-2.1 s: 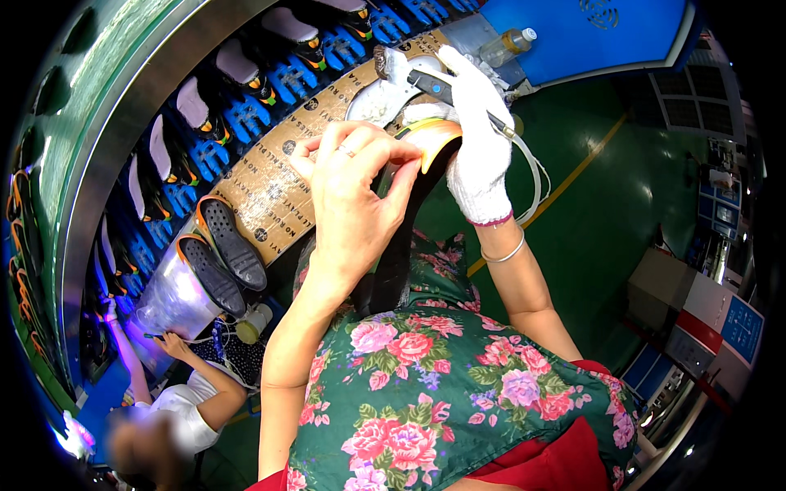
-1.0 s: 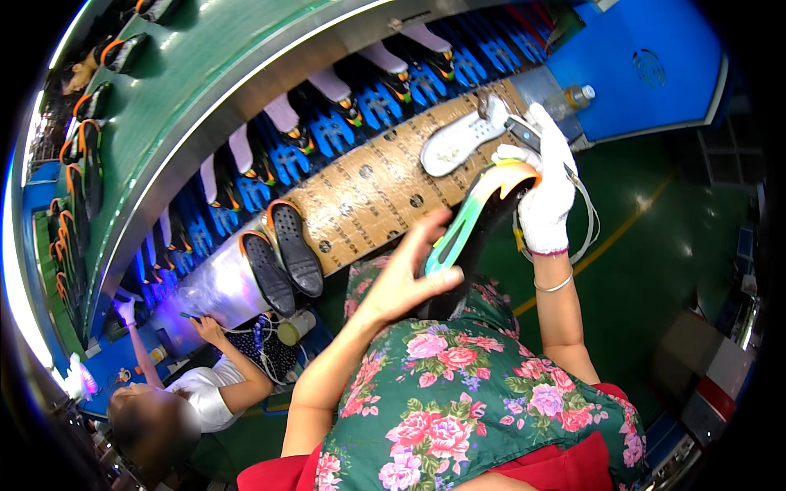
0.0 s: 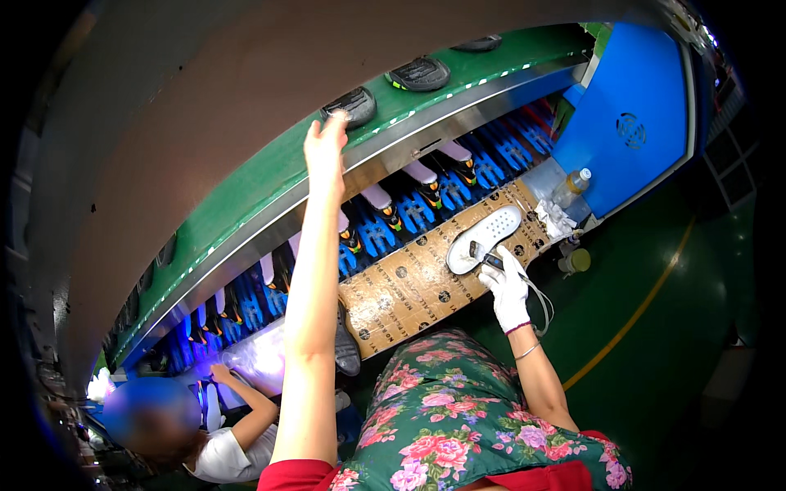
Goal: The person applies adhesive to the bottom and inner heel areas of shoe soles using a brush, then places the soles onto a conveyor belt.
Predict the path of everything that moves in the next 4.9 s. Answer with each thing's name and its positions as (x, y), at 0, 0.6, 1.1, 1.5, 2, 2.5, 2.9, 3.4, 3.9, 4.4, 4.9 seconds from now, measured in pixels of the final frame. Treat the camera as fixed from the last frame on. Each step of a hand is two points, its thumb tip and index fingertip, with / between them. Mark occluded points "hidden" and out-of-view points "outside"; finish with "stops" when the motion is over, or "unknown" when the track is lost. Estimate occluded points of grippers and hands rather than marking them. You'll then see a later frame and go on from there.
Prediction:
glue brush with feed tube: (493, 260) (501, 246) (495, 229) (485, 220) (493, 222) (490, 223) (487, 227) (438, 260) (410, 269) (411, 284) (410, 286)
black sole with orange and green rim: (349, 108) (444, 78) hidden hidden hidden hidden hidden hidden hidden hidden hidden
black sole with orange and green rim: hidden hidden (182, 275) (337, 348) (364, 313) (363, 326) (394, 303) (415, 294) (397, 312) (397, 313) (396, 298)
left hand: (345, 109)/(321, 117) (229, 203)/(185, 199) (167, 310)/(167, 318) (285, 302)/(305, 294) (333, 303)/(380, 298) (329, 308)/(367, 304) (358, 295)/(409, 287) (380, 276)/(441, 279) (371, 287)/(413, 288) (366, 295)/(410, 284) (352, 296)/(397, 267)
right hand: (509, 255)/(501, 249) (517, 239)/(507, 235) (504, 223)/(497, 218) (496, 219)/(486, 211) (508, 224)/(498, 216) (505, 224)/(494, 215) (507, 229)/(493, 217) (457, 264)/(444, 247) (413, 274)/(406, 268) (409, 298)/(402, 284) (415, 295)/(410, 280)

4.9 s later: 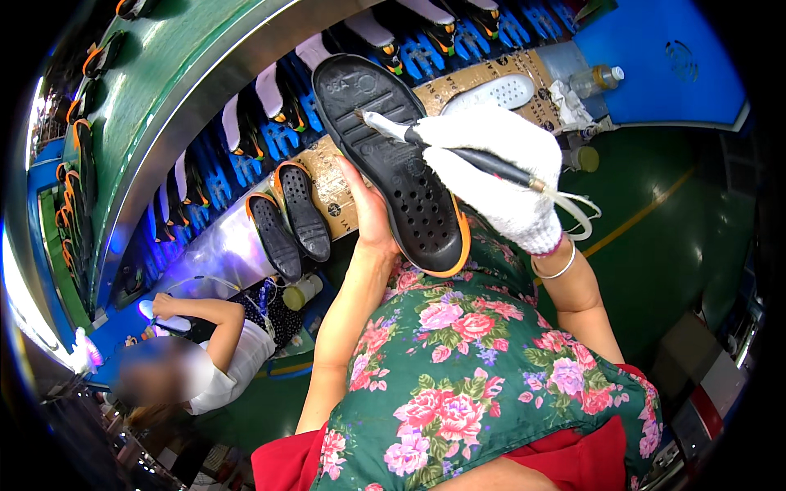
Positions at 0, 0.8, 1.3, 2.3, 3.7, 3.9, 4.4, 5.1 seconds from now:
glue brush with feed tube: (436, 145) (406, 138) (375, 194) (363, 230) (362, 258) (360, 259) (367, 261) (398, 159)
black sole with orange and green rim: (391, 166) (397, 181) (371, 180) (291, 156) (377, 158) (385, 168) (386, 176) (369, 159)
left hand: (330, 164)/(395, 124) (347, 178)/(407, 147) (327, 186)/(383, 153) (242, 179)/(347, 142) (334, 123)/(370, 124) (367, 126)/(381, 134) (386, 138)/(385, 149) (345, 150)/(383, 136)
right hand: (442, 158)/(437, 134) (410, 173)/(392, 139) (387, 206)/(367, 182) (375, 243)/(346, 237) (371, 273)/(350, 266) (371, 274)/(349, 269) (376, 271)/(361, 264) (397, 168)/(386, 154)

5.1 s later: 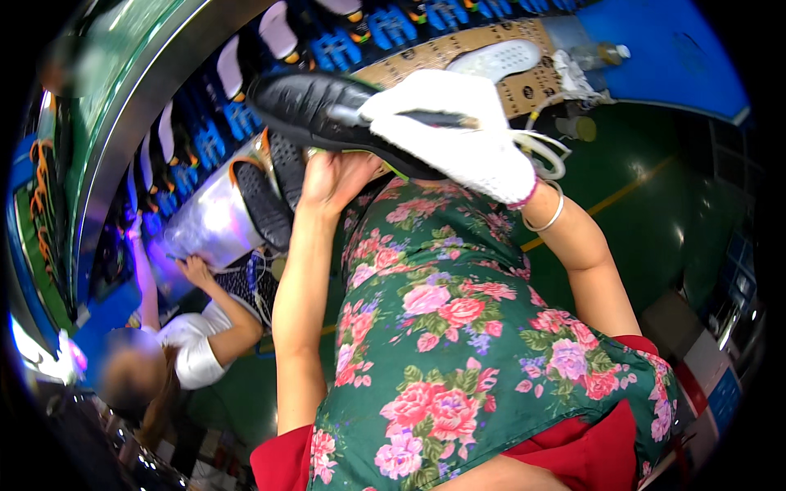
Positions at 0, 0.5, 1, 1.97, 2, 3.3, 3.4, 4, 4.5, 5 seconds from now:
glue brush with feed tube: (393, 118) (404, 142) (366, 93) (419, 114) (420, 111) (369, 182) (360, 213) (368, 234) (375, 215) (364, 223)
black sole with orange and green rim: (356, 125) (346, 122) (347, 137) (355, 125) (356, 123) (279, 88) (277, 89) (308, 83) (381, 97) (350, 87)
left hand: (331, 115)/(371, 101) (282, 154)/(345, 107) (310, 159)/(356, 125) (310, 148)/(356, 112) (310, 146)/(354, 110) (231, 133)/(305, 64) (223, 138)/(290, 65) (218, 123)/(334, 63) (262, 80)/(348, 69) (261, 76)/(344, 56)
right hand: (391, 128)/(380, 112) (402, 154)/(390, 127) (375, 137)/(344, 93) (419, 130)/(411, 103) (426, 127)/(418, 100) (366, 207)/(349, 192) (360, 232)/(346, 219) (367, 252)/(353, 241) (381, 234)/(364, 228) (371, 237)/(357, 221)

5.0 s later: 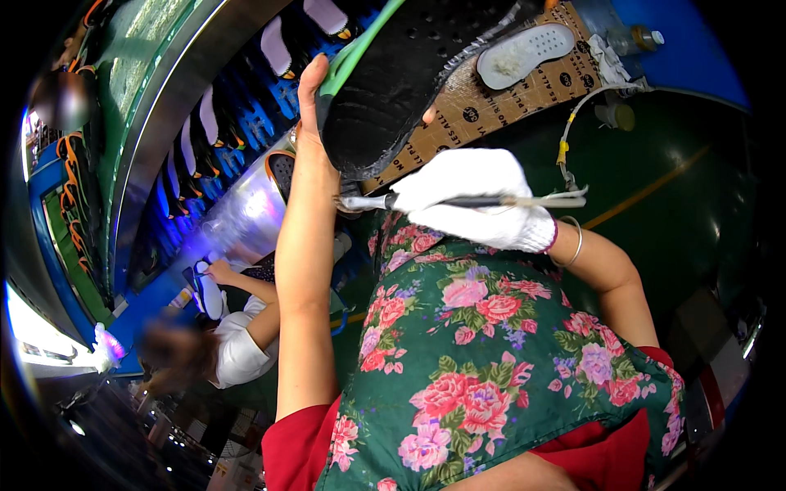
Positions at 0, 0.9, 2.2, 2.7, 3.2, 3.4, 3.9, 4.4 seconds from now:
glue brush with feed tube: (415, 201) (439, 174) (522, 130) (504, 129) (485, 92) (496, 81) (377, 103) (341, 108)
black sole with orange and green rim: hidden hidden hidden hidden (108, 134) (105, 142) (362, 203) (338, 189)
left hand: (307, 57)/(389, 36) (335, 96)/(395, 74) (128, 15)/outside outside (115, 133)/(106, 148) (100, 202)/(105, 216) (300, 147)/(333, 130) (282, 160)/(342, 152)
right hand: (422, 215)/(408, 200) (437, 189)/(427, 180) (536, 126)/(528, 116) (518, 123)/(512, 113) (498, 87)/(492, 77) (509, 74)/(499, 64) (401, 86)/(380, 73) (387, 91)/(354, 78)

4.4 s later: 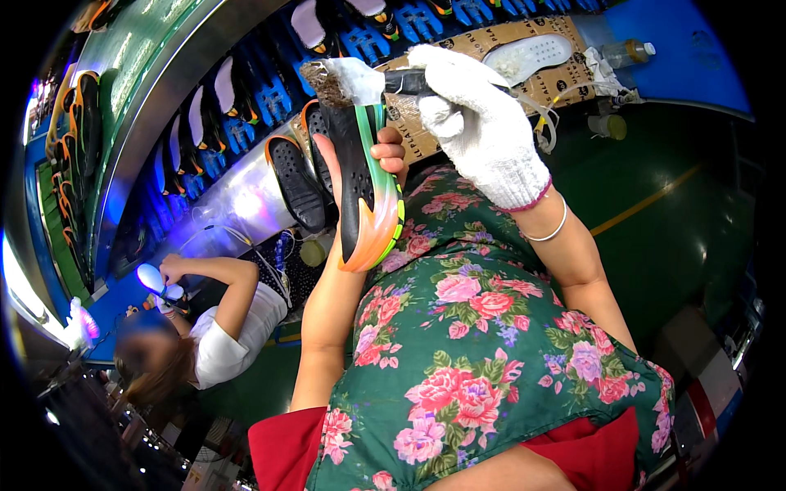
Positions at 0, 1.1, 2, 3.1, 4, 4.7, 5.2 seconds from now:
glue brush with feed tube: (405, 82) (381, 99) (369, 118) (360, 191) (378, 193) (380, 184) (413, 86)
black sole with orange and green rim: (365, 169) (391, 152) (334, 132) (269, 95) (385, 92) (392, 106) (387, 102)
left hand: (307, 136)/(375, 132) (326, 126)/(390, 99) (270, 128)/(330, 85) (200, 124)/(293, 55) (299, 42)/(386, 46) (376, 43)/(402, 74) (358, 93)/(391, 78)
right hand: (453, 74)/(421, 58) (389, 130)/(366, 104) (382, 145)/(364, 128) (365, 213)/(343, 204) (387, 213)/(369, 205) (387, 197)/(375, 186) (422, 89)/(411, 74)

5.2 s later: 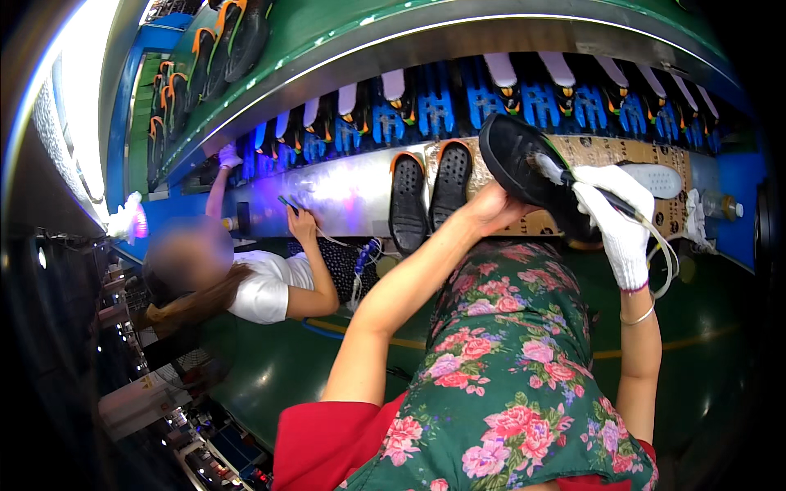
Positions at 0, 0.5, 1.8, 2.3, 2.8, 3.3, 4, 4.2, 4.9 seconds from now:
glue brush with feed tube: (577, 184) (565, 231) (579, 193) (580, 206) (537, 224) (548, 232) (516, 253) (520, 262) (500, 274)
black sole with orange and green rim: (540, 178) (520, 173) (522, 169) (522, 152) (516, 129) (491, 123) (513, 128) (519, 143) (553, 180)
left hand: (525, 159)/(550, 158) (478, 194)/(535, 153) (496, 188)/(530, 174) (486, 168)/(545, 156) (475, 152)/(560, 149) (445, 141)/(540, 128) (435, 133)/(544, 135) (448, 138)/(549, 153) (472, 126)/(521, 140)
right hand: (583, 190)/(580, 174) (561, 243)/(566, 227) (569, 227)/(575, 192) (575, 217)/(580, 195) (537, 240)/(540, 223) (538, 252)/(542, 236) (510, 266)/(507, 255) (517, 273)/(518, 261) (498, 287)/(494, 274)

